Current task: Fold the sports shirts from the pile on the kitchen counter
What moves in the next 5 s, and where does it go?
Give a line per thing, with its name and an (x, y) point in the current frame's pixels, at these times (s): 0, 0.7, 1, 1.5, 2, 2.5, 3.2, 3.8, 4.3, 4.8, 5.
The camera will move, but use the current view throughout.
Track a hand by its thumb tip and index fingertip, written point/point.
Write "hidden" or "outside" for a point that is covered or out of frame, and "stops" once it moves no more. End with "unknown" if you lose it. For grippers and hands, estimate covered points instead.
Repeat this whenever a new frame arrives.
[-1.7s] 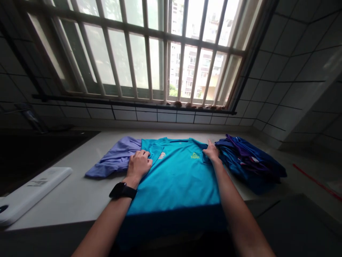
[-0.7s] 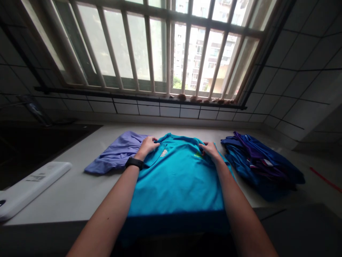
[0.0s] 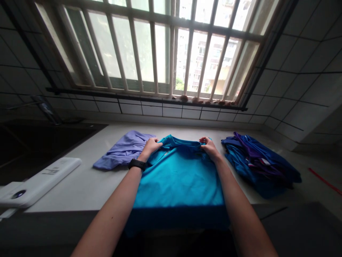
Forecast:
turquoise sports shirt: (179, 178) (177, 187) (179, 192) (180, 189) (181, 183) (183, 181) (183, 179) (180, 180) stops
left hand: (161, 145)/(160, 145) (154, 154)/(157, 156) (141, 187)/(153, 179) (147, 174)/(159, 165) unknown
right hand: (199, 147)/(198, 143) (206, 155)/(200, 152) (212, 182)/(201, 175) (209, 170)/(200, 160) (209, 164)/(201, 160) (207, 153)/(202, 153) (206, 147)/(201, 145) (206, 148)/(200, 142) (206, 148)/(200, 142) (217, 153)/(209, 148) (223, 190)/(214, 185)

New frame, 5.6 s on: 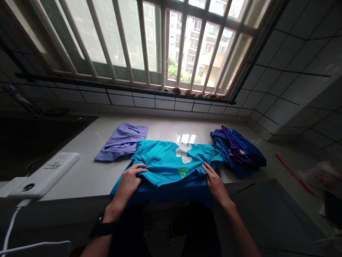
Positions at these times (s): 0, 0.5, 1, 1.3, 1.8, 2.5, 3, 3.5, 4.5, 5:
turquoise sports shirt: (172, 170) (174, 162) (171, 164) (172, 164) (171, 164) (171, 165) (172, 163) (174, 165) (188, 164) (179, 167)
left hand: (140, 176)/(150, 172) (148, 157)/(156, 154) (133, 178)/(134, 177) (133, 179)/(133, 177) (134, 179)/(135, 176) (132, 179)/(135, 175) (133, 179)/(136, 176) (137, 185)/(143, 177) (169, 165)/(174, 157) (154, 184)/(166, 180)
right hand: (207, 173)/(199, 164) (201, 152)/(195, 145) (210, 175)/(202, 171) (209, 176)/(202, 171) (209, 174)/(200, 167) (218, 179)/(209, 173) (206, 175)/(206, 166) (211, 172)/(211, 171) (216, 176)/(209, 167) (205, 189)/(204, 175)

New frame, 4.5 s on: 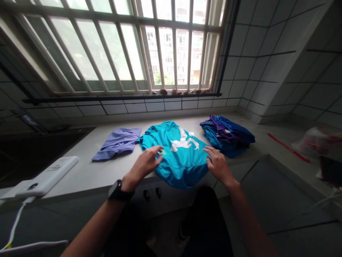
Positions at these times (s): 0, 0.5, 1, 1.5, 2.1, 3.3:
turquoise sports shirt: (178, 152) (170, 157) (165, 156) (161, 175) (164, 155) (161, 158)
left hand: (159, 156)/(164, 148) (148, 176)/(159, 171) (147, 183)/(162, 176) (127, 186)/(134, 180) (149, 155)/(153, 152) (141, 186)/(147, 166)
right hand: (206, 159)/(199, 153) (198, 174)/(196, 162) (203, 172)/(195, 165) (211, 173)/(206, 172) (182, 152)/(179, 145) (165, 184)/(155, 173)

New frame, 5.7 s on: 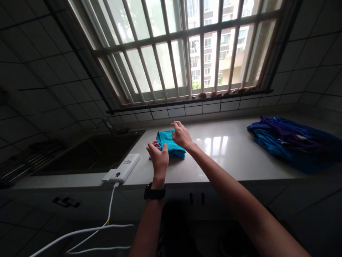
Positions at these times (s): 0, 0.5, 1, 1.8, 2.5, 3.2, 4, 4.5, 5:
turquoise sports shirt: (171, 143) (174, 140) (177, 138) (170, 159) stops
blue Yantai marathon shirt: (310, 134) (310, 134) (310, 134) (298, 127) (225, 106) (200, 145) (212, 152) (217, 148) (212, 157)
left hand: (163, 145)/(157, 142) (166, 146)/(169, 144) (167, 145)/(169, 141) (168, 146)/(167, 143) (167, 145)/(167, 143) (168, 146)/(168, 143) (168, 146)/(170, 145) (168, 146)/(169, 144) (168, 145)/(169, 141)
right hand: (174, 133)/(171, 124) (166, 150)/(166, 143) (168, 150)/(167, 145) (306, 130)/(307, 131) (247, 89)/(244, 95) (206, 160)/(204, 156) (214, 160)/(212, 151) (226, 139)/(224, 137) (222, 152)/(216, 151)

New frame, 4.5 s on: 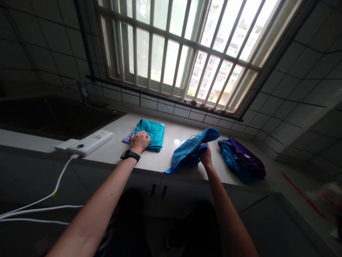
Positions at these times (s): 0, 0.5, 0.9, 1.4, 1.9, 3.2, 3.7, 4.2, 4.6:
blue Yantai marathon shirt: (191, 150) (185, 158) (188, 157) (197, 131) (186, 152) (201, 156) (179, 152) (211, 168) (209, 146)
left hand: (148, 136)/(149, 135) (148, 135)/(150, 132) (178, 161)/(180, 160) (171, 104)/(169, 108) (185, 112)/(182, 113) (177, 155)/(177, 154) (193, 119)/(199, 118) (185, 153)/(183, 145) (183, 119)/(179, 120)
right hand: (200, 145)/(199, 143) (194, 155)/(190, 153) (194, 155)/(190, 153) (235, 123)/(229, 126) (195, 138)/(191, 136) (253, 118)/(253, 113) (196, 139)/(198, 131) (233, 119)/(225, 123) (257, 120)/(249, 121)

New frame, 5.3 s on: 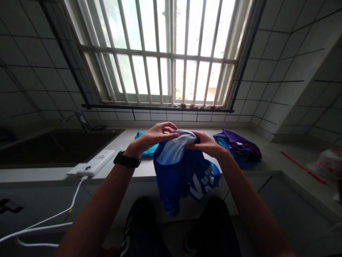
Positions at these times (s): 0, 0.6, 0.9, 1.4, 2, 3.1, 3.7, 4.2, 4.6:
blue Yantai marathon shirt: (183, 171) (182, 155) (181, 157) (183, 171) (178, 168) stops
left hand: (180, 137)/(179, 133) (157, 113)/(155, 117) (155, 114)/(151, 118) (160, 139)/(161, 141) (161, 143)/(161, 136) (172, 150)/(171, 147) stops
right hand: (186, 145)/(185, 141) (204, 133)/(206, 129) (206, 131)/(207, 131) unknown

